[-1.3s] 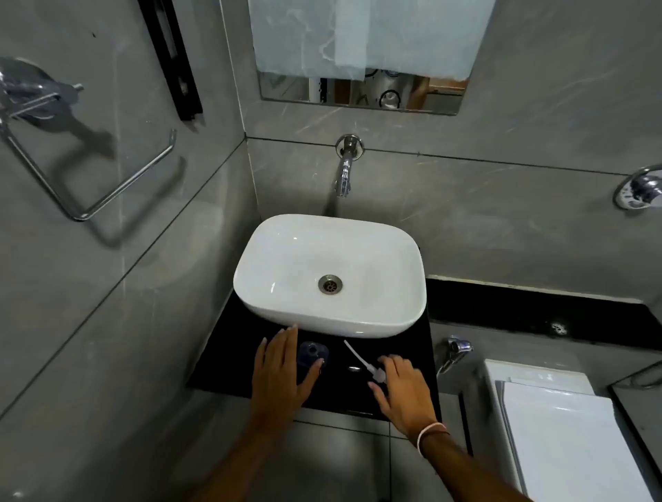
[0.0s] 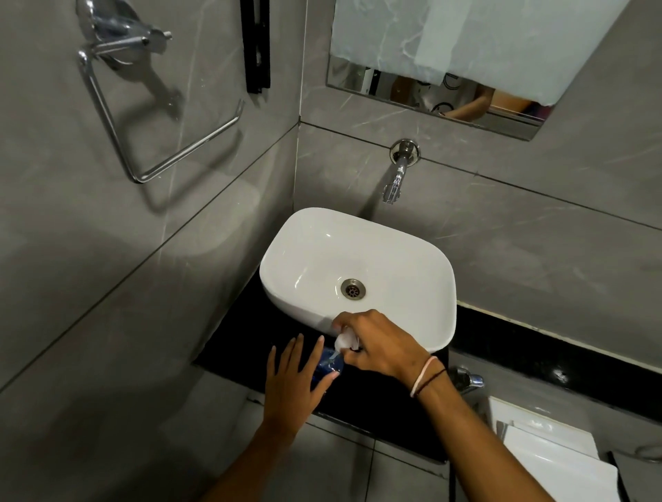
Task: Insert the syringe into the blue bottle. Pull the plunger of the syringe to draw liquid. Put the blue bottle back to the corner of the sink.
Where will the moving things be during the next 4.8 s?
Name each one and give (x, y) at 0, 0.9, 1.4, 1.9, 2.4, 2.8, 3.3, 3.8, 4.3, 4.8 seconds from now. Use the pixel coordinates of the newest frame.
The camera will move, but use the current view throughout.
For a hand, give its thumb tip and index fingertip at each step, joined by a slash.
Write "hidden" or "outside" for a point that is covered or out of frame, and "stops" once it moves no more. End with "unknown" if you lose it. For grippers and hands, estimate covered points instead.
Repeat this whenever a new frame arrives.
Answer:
white pump dispenser top with tube (syringe): (345, 340) (330, 350) stops
left hand: (334, 375)/(316, 346) (331, 374)/(315, 347) (330, 374)/(313, 348) (332, 378)/(316, 349) (331, 374)/(314, 347) (332, 377)/(315, 348) (332, 376)/(315, 348) (331, 378)/(314, 352) (328, 380)/(314, 350) (328, 389)/(313, 349)
right hand: (348, 350)/(335, 333) (327, 362)/(337, 351) (324, 365)/(332, 339) (326, 364)/(337, 349) (325, 362)/(330, 344) (325, 360)/(331, 345) (328, 355)/(327, 348) (324, 358)/(330, 346) (321, 355)/(329, 340) (326, 361)/(331, 335)

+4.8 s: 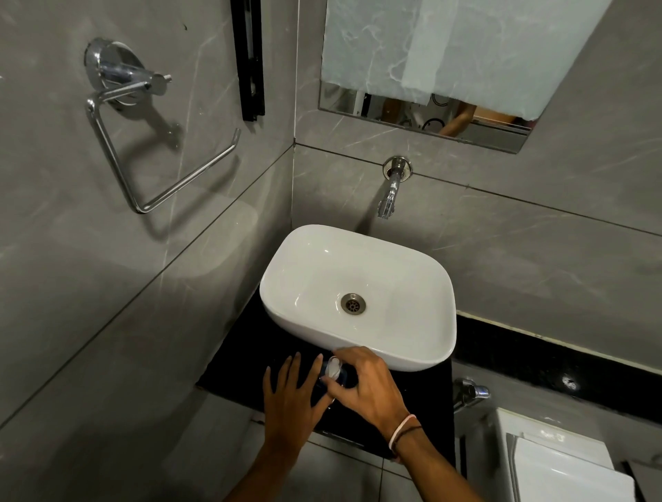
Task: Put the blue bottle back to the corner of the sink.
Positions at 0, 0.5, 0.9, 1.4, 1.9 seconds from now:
white pump dispenser top with tube (syringe): (333, 368) (333, 368) (330, 368) (265, 337) (250, 331)
small blue bottle: (331, 381) (331, 383) (327, 381) (263, 350) (250, 345)
left hand: (331, 407)/(315, 366) (316, 374)/(310, 354) (316, 371)/(322, 369) (251, 340)/(257, 342) (237, 336)/(244, 338)
right hand: (328, 378)/(332, 351) (358, 381)/(358, 369) (343, 382)/(338, 382) (278, 349)/(276, 354) (265, 344)/(265, 346)

